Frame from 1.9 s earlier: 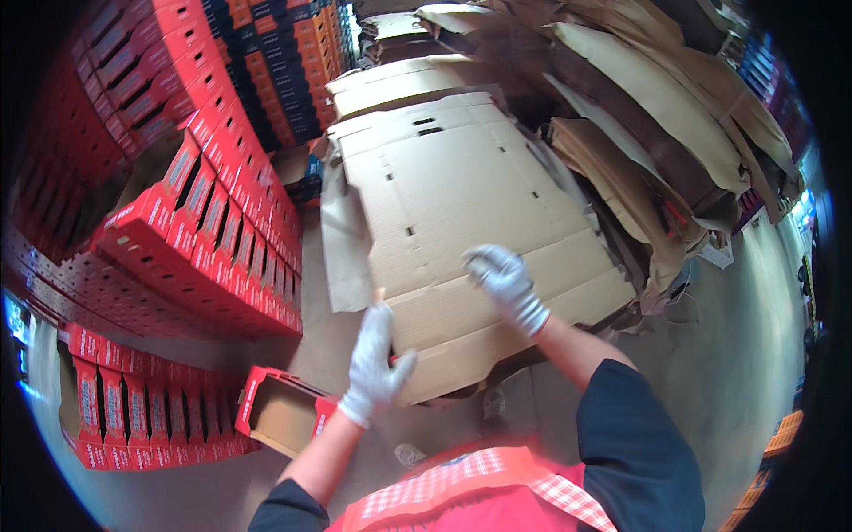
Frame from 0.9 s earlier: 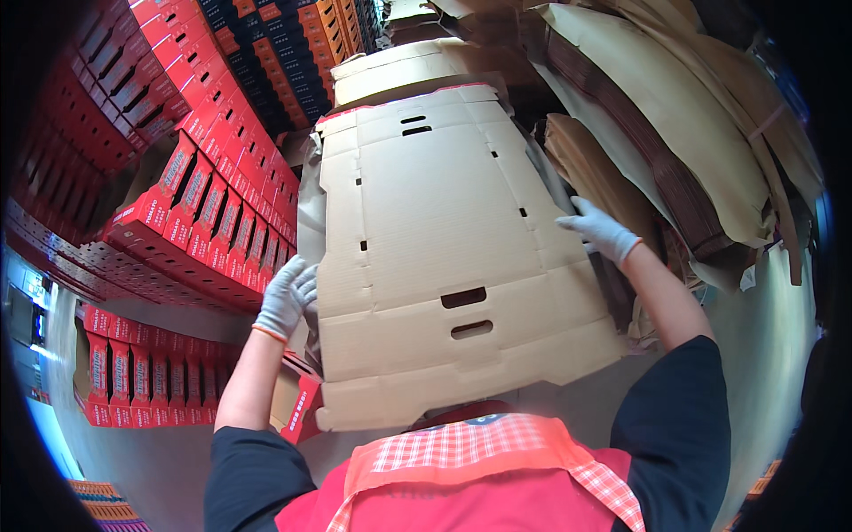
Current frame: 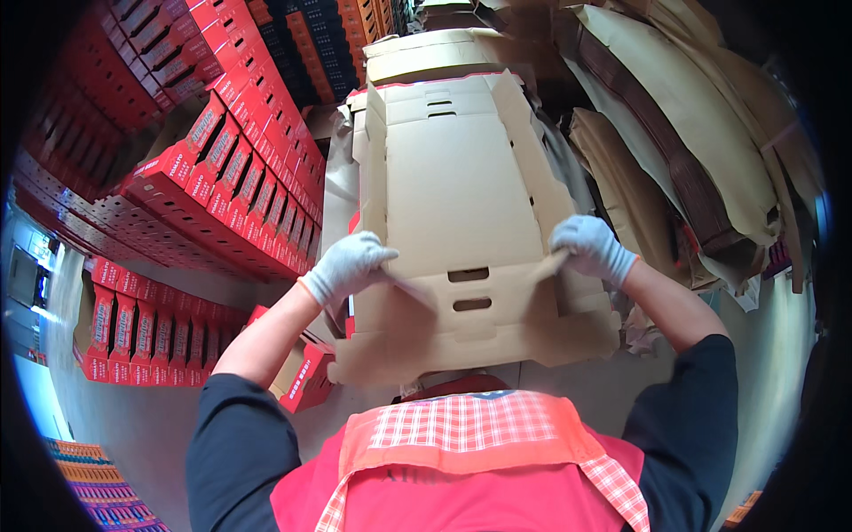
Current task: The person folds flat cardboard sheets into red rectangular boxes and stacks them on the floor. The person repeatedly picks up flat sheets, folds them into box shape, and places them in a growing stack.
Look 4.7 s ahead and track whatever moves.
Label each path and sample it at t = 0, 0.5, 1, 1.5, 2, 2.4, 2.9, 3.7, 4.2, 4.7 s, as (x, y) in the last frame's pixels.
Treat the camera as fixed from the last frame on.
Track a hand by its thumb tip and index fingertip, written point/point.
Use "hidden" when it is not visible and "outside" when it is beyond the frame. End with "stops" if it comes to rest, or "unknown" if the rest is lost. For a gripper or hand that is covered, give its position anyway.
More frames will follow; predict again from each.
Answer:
red cardboard tomato box: (457, 219) (467, 266) (466, 210) (427, 182) (499, 223) (503, 207) (496, 210) (526, 192) (575, 175) (491, 167)
left hand: (383, 279)/(395, 256) (407, 397)/(407, 368) (373, 259)/(376, 234) (485, 310)/(514, 304) (547, 245)/(517, 155) (534, 231)/(512, 159) (506, 183)/(479, 61) (495, 280)/(526, 199) (565, 311)/(492, 162) (509, 308)/(445, 198)
right hand: (554, 260)/(553, 248) (554, 388)/(540, 378) (549, 236)/(541, 215) (474, 246)/(463, 180) (497, 121)/(528, 97) (565, 117)/(580, 137) (497, 156)/(512, 143) (580, 177)/(582, 171) (511, 215)/(532, 198) (445, 22)/(463, 23)

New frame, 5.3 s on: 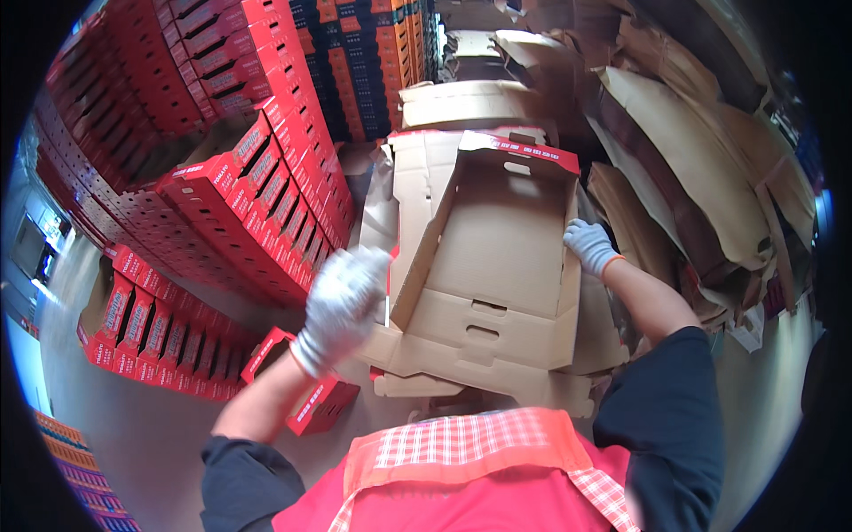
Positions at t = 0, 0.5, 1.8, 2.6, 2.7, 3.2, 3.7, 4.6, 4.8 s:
red cardboard tomato box: (495, 253) (513, 256) (536, 209) (476, 267) (475, 266) (470, 275) (499, 224) (562, 195) (564, 198)
left hand: (379, 302)/(386, 260) (458, 260)/(454, 246) (497, 326)/(510, 324) (575, 296)/(544, 214) (574, 299)/(542, 217) (488, 172)/(482, 122) (504, 357)/(512, 256) (631, 328)/(556, 215) (632, 328)/(589, 231)
right hand: (573, 246)/(565, 238) (558, 302)/(571, 263) (617, 220)/(606, 165) (610, 185)/(622, 201) (594, 199)/(616, 209) (516, 257)/(507, 185) (548, 295)/(545, 304) (595, 253)/(618, 230) (568, 228)/(580, 220)

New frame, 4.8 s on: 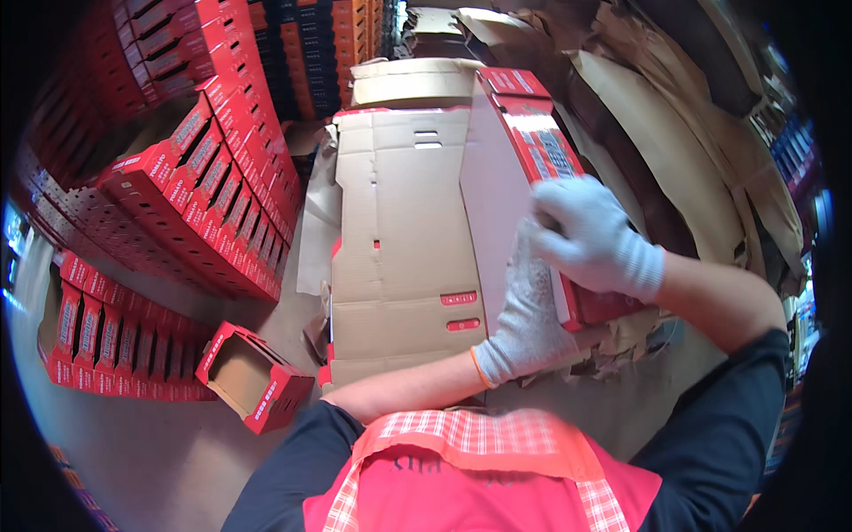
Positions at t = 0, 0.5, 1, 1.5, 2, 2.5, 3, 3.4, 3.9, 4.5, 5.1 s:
red cardboard tomato box: (530, 193) (440, 222) (280, 277) (226, 369) (239, 374) (231, 369) stops
red cardboard tomato box: (419, 226) (419, 226) (419, 226) (419, 226) (419, 226) (419, 226) (419, 226) (511, 233) (477, 219) (566, 284) (521, 288)
left hand: (601, 339)/(557, 231) (440, 338)/(395, 264) (321, 465)/(304, 463) (309, 410)/(301, 403) (305, 415)/(304, 407) (311, 436)/(309, 426) (352, 284)/(313, 249) (323, 242)/(313, 238) (413, 254)/(390, 233) (387, 264)/(381, 262) (367, 350)/(354, 332)
right hand: (534, 230)/(548, 221) (485, 203)/(470, 193) (347, 369)/(294, 329) (270, 399)/(249, 387) (284, 399)/(266, 395) (235, 433)/(229, 428) (473, 240)/(476, 228) (524, 248)/(550, 225) (445, 288)/(460, 253) (533, 268)/(537, 246) (526, 343)/(514, 322)

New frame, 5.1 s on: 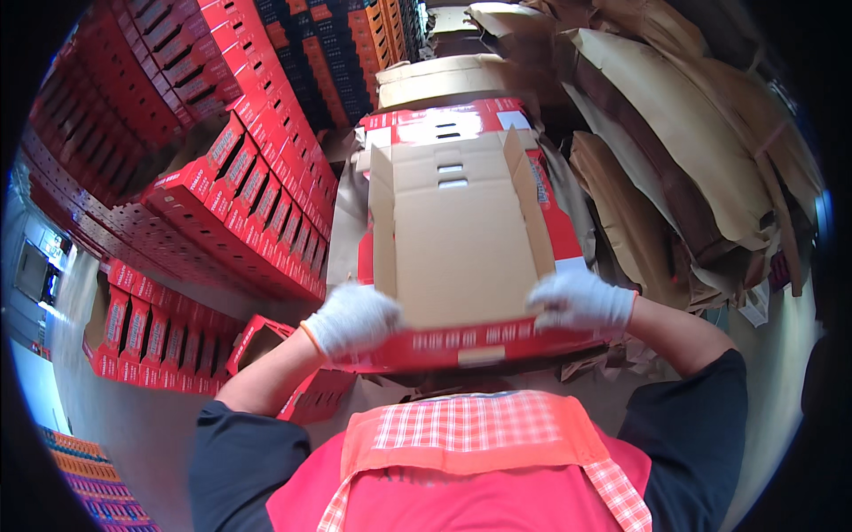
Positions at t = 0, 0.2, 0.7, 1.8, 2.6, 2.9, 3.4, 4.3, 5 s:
red cardboard tomato box: (462, 253) (464, 243) (485, 195) (390, 238) (450, 201) (529, 174) (489, 174) (434, 226) (502, 242)
left hand: (389, 336)/(378, 321) (390, 284)/(373, 260) (449, 318)/(464, 306) (509, 270)/(477, 188) (391, 388)/(351, 268) (564, 312)/(589, 215) (600, 319)/(532, 199) (383, 354)/(392, 318) (430, 223)/(418, 210)
right hand: (544, 329)/(533, 308) (534, 269)/(548, 230) (570, 203)/(541, 129) (495, 155)/(512, 156) (551, 205)/(544, 204) (609, 173)/(598, 160) (527, 213)/(540, 207) (541, 197)/(535, 195) (571, 228)/(586, 212)

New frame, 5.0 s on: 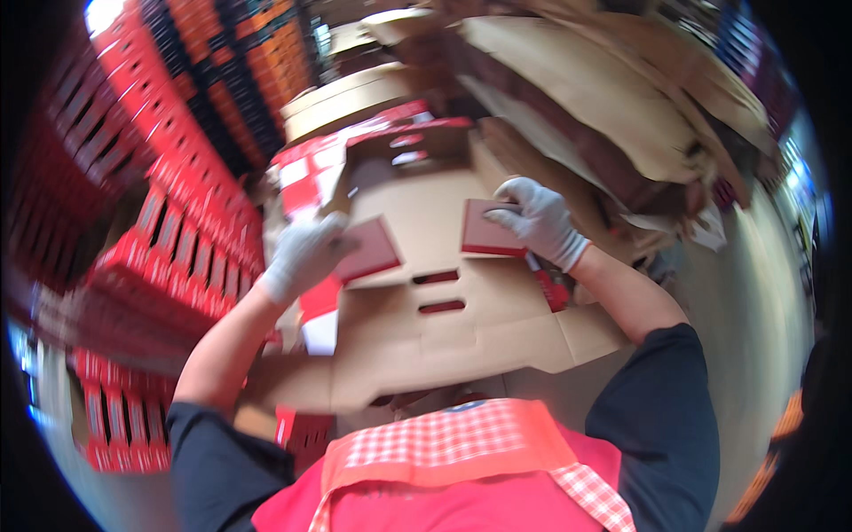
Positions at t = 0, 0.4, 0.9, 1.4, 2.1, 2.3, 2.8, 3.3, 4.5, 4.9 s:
red cardboard tomato box: (426, 246) (427, 303) (417, 265) (378, 219) (363, 256) (352, 261) (358, 263) (362, 235) (373, 222) (319, 280)
left hand: (353, 245)/(338, 236) (325, 439)/(364, 417) (329, 311)/(327, 284) (443, 333)/(459, 334) (467, 277)/(421, 187) (458, 286)/(416, 198) (322, 175)/(339, 134) (375, 372)/(353, 277) (431, 318)/(373, 271) (391, 382)/(366, 346)
right hand: (490, 215)/(502, 195) (531, 385)/(502, 371) (498, 286)/(498, 256) (442, 237)/(394, 166) (477, 145)/(499, 156) (456, 166)/(485, 164) (399, 271)/(367, 202) (464, 274)/(464, 275) (275, 240)/(266, 234) (394, 356)/(349, 320)

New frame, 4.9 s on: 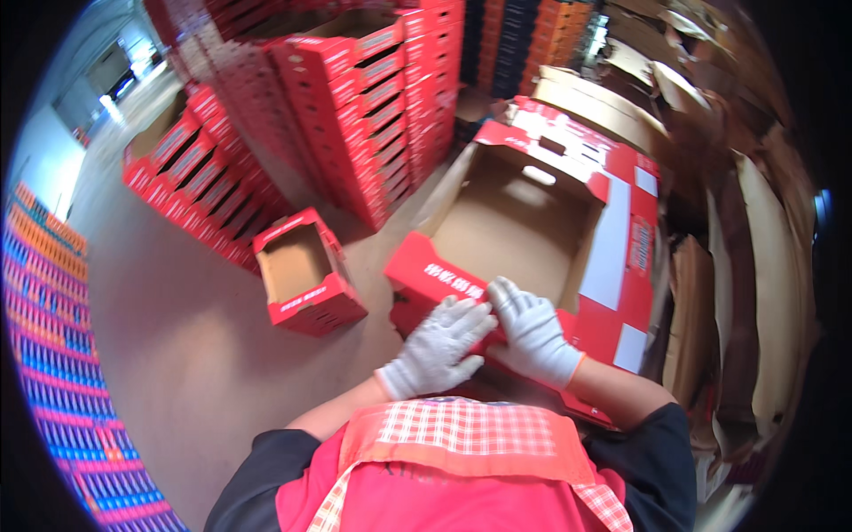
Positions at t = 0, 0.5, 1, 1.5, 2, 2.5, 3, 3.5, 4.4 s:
red cardboard tomato box: (506, 233) (325, 235) (273, 253) (288, 259) (290, 252) (290, 252) (290, 252) (290, 252) hidden
stack of flat red cardboard sheets: (606, 259) (606, 259) (606, 259) (606, 259) (606, 259) (576, 234) (579, 230) (585, 227) (503, 163)
left hand: (475, 362)/(491, 319) (362, 380)/(358, 363) (330, 330)/(325, 315) (330, 323)/(333, 319) (345, 338)/(354, 331) (505, 254)/(513, 212) (436, 220)/(441, 238) (453, 216)/(456, 229) (385, 53)/(402, 71)
right hand: (493, 343)/(495, 285) (388, 318)/(342, 270) (305, 301)/(288, 278) (320, 312)/(303, 293) (285, 288)/(281, 265) (627, 308)/(650, 301) (618, 331)/(629, 333) (614, 335)/(627, 331) (522, 265)/(518, 270)

